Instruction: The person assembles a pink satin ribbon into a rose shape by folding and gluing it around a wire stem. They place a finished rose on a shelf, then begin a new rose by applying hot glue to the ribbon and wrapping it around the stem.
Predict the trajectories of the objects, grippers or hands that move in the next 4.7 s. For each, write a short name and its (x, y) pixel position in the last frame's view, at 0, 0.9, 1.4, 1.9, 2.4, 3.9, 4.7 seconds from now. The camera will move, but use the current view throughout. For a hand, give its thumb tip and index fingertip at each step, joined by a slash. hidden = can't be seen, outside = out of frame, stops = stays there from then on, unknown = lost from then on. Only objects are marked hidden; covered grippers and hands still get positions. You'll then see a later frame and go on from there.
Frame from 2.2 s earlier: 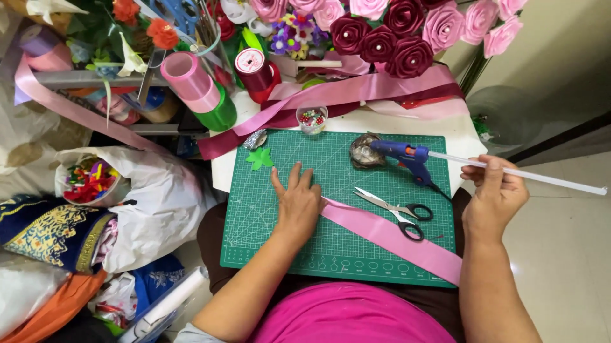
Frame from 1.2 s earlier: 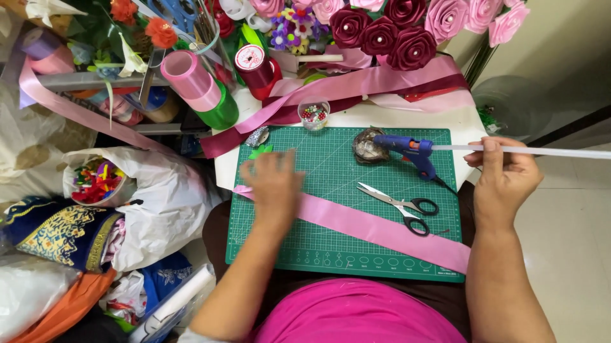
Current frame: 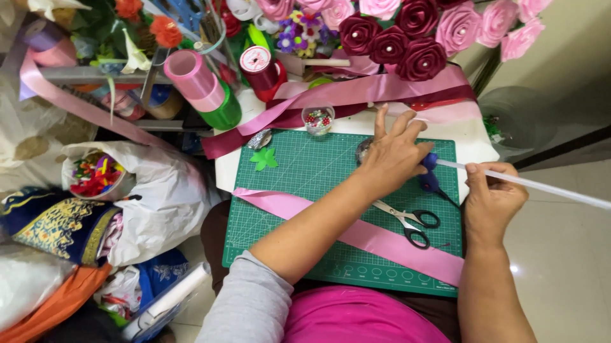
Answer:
pink satin ribbon strip: (361, 235) (344, 223) (368, 234) (368, 246) (375, 244) (378, 268) (378, 268)
blue hot glue gun: (428, 165) (416, 162) (416, 162) (416, 162) (416, 162) (415, 231) (416, 236)
long white glue stick: (527, 183) (495, 186) (495, 186) (495, 186) (495, 186) (522, 285) (521, 286)
left hand: (422, 172)/(425, 148) (247, 180)/(237, 207) (318, 201)/(317, 193) (340, 212)/(338, 207) (312, 194)/(312, 197) (348, 219)/(349, 213) (348, 219)/(347, 214)
right hand: (471, 160)/(477, 169) (405, 229)/(406, 219) (342, 215)/(338, 188) (335, 222)/(334, 219) (415, 197)/(425, 196) (405, 243)/(410, 232) (407, 245)/(413, 235)

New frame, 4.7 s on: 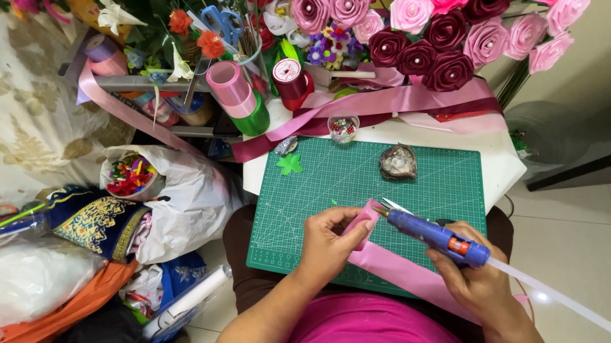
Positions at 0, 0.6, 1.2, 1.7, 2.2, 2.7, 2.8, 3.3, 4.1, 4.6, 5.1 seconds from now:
pink satin ribbon strip: (401, 272) (401, 272) (402, 274) (392, 268) (380, 267) (369, 256) (371, 260) (378, 263) (467, 261) (415, 196) (420, 213)
blue hot glue gun: (441, 239) (443, 239) (451, 185) (435, 162) (442, 166) stops
long white glue stick: (552, 292) (553, 290) (554, 236) (536, 183) (552, 191) stops
thin green wire stem: hidden hidden hidden hidden hidden hidden hidden hidden (368, 264) (405, 247) (416, 252)
left hand: (373, 221)/(372, 216) (368, 220)/(367, 215) (361, 216)/(361, 211) (337, 197)/(334, 194) (329, 195)/(323, 190) (322, 136)/(316, 108) (263, 54)/(253, 35) outside (387, 199)/(381, 170) (420, 218)/(399, 188) (396, 173)/(408, 132)
right hand: (431, 249)/(437, 241) (431, 251)/(437, 243) (444, 201)/(455, 188) (430, 179)/(436, 171) (425, 222)/(429, 204) (405, 204)/(405, 197) (419, 202)/(419, 194) (437, 206)/(437, 200) (464, 181)/(461, 177) (440, 207)/(437, 211) (433, 201)/(436, 213)

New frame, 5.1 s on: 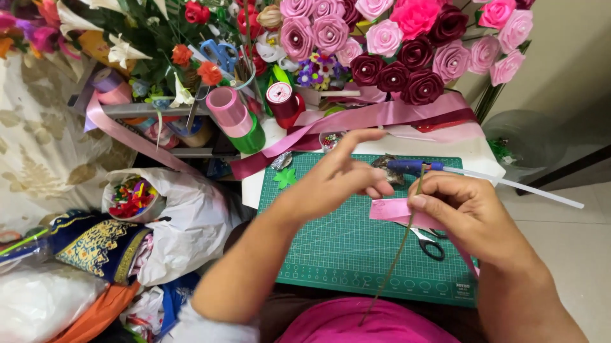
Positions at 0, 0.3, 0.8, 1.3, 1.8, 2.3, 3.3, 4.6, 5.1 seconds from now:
pink satin ribbon strip: (401, 212) (396, 214) (415, 206) (435, 241) (403, 228) (398, 227) (398, 227) (401, 227) (406, 226)
thin green wire stem: (400, 248) (398, 248) (417, 245) (415, 240) (413, 235) (496, 261) (489, 256) (475, 281) (467, 276)
left hand: (376, 176)/(385, 141) (393, 196)/(424, 139) (387, 198)/(421, 137) (386, 206)/(397, 202) (369, 204)/(363, 197) (375, 216)/(372, 208) (376, 217)/(374, 211) (367, 241)/(357, 208) (362, 234)/(341, 200)
right hand: (411, 200)/(416, 211) (405, 202)/(403, 212) (429, 194)/(429, 206) (468, 164)/(457, 169) (427, 248)/(420, 231) (412, 249)/(401, 241) (407, 247)/(394, 239) (394, 248)/(386, 241) (392, 247)/(381, 239)

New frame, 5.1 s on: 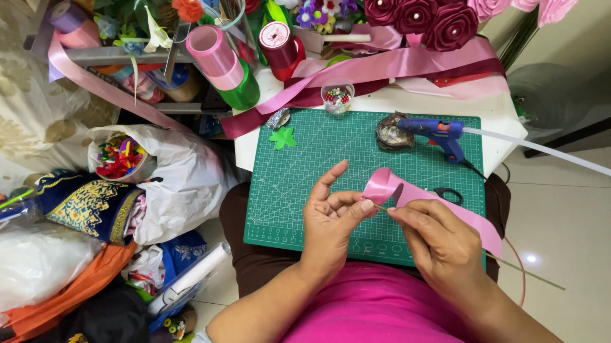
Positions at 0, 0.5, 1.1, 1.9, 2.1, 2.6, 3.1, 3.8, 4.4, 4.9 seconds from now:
pink satin ribbon strip: (420, 197) (428, 196) (427, 197) (460, 217) (460, 215) (463, 216) (422, 194) (425, 197) (430, 199) (432, 199)
thin green wire stem: (489, 255) (481, 241) (470, 232) (496, 225) (494, 222) (498, 223) stops
left hand: (369, 204)/(346, 165) (366, 195)/(342, 168) (367, 195)/(344, 171) (372, 205)/(355, 179) (373, 207)/(355, 180) (375, 207)/(354, 175) (378, 208)/(354, 168) (375, 206)/(356, 174) (369, 190)/(365, 170) (375, 206)/(368, 166)
right hand: (403, 220)/(391, 211) (389, 218)/(379, 205) (384, 210)/(377, 198) (386, 200)/(386, 200) (386, 202)/(386, 201) (391, 207)/(387, 208) (400, 210)/(389, 207) (392, 214)/(386, 211) (395, 218)/(390, 217) (391, 221)/(387, 221)

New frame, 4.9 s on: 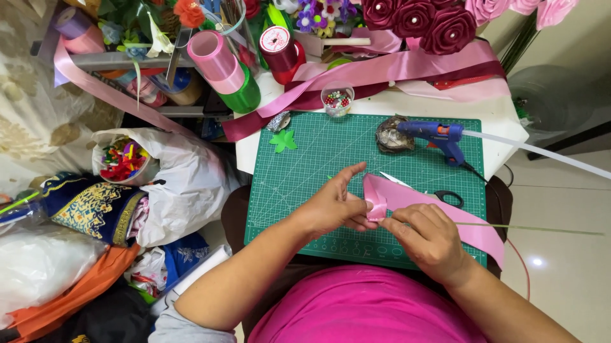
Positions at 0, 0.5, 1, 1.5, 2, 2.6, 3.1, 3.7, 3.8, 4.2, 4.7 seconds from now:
pink satin ribbon strip: (430, 201) (431, 202) (432, 202) (433, 203) (435, 202) (433, 203) (428, 207) (429, 208) (429, 208) (433, 209) (435, 212)
thin green wire stem: (498, 226) (500, 225) (497, 217) (498, 211) (480, 210) (471, 225) (481, 238) (467, 248) (464, 250) (468, 255) (492, 283)
left hand: (373, 208)/(366, 169) (372, 210)/(369, 168) (369, 210)/(369, 168) (367, 207)/(370, 169) (362, 220)/(370, 165) (368, 216)/(365, 161) (370, 208)/(360, 165) (368, 209)/(358, 164) (369, 209)/(358, 164) (360, 190)/(358, 173) (363, 212)/(346, 195)
right hand: (388, 223)/(385, 223) (390, 221)/(382, 222) (387, 222)/(378, 220) (386, 221)/(378, 219) (388, 218)/(376, 214) (388, 218)/(385, 219) (388, 227)/(379, 222) (380, 226)/(379, 221) (381, 225)/(379, 221) (385, 222)/(383, 216) (376, 216)/(376, 211)

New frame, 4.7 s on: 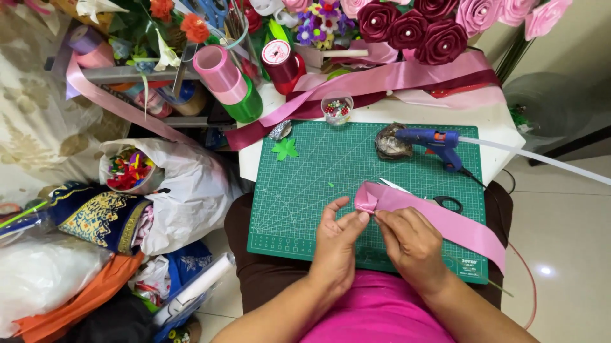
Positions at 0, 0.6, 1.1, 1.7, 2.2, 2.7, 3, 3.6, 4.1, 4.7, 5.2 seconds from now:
pink satin ribbon strip: (434, 214) (435, 215) (431, 209) (435, 210) (405, 178) (413, 224) (410, 235) (423, 231) (420, 225) (410, 223) (403, 228)
blue hot glue gun: (436, 142) (436, 142) (436, 142) (436, 142) (436, 142) (436, 142) (436, 142) (436, 142) (436, 142) (436, 142) (439, 227)
long white glue stick: (537, 155) (537, 155) (537, 155) (537, 155) (537, 155) (537, 155) (537, 155) (537, 155) (537, 155) (532, 166) (547, 279)
thin green wire stem: (492, 283) (366, 214) (366, 212) (377, 225) (312, 199) hidden hidden hidden hidden hidden hidden
left hand: (364, 216)/(347, 199) (361, 205)/(355, 200) (354, 192)/(351, 187) (366, 196)/(366, 189) (341, 135)/(344, 129) (401, 222)/(398, 176) (398, 220)/(392, 182) (386, 215)/(390, 206) (352, 197)/(355, 190) (339, 193)/(341, 189) (346, 200)/(350, 197)
right hand: (377, 218)/(377, 214) (368, 218)/(368, 217) (370, 221)/(372, 214) (378, 231)/(370, 232) (412, 234)/(405, 225) (411, 217)/(399, 211) (405, 206)/(397, 210) (404, 196)/(396, 200) (431, 190)/(438, 181) (436, 155)/(441, 146) (432, 245)/(437, 222)

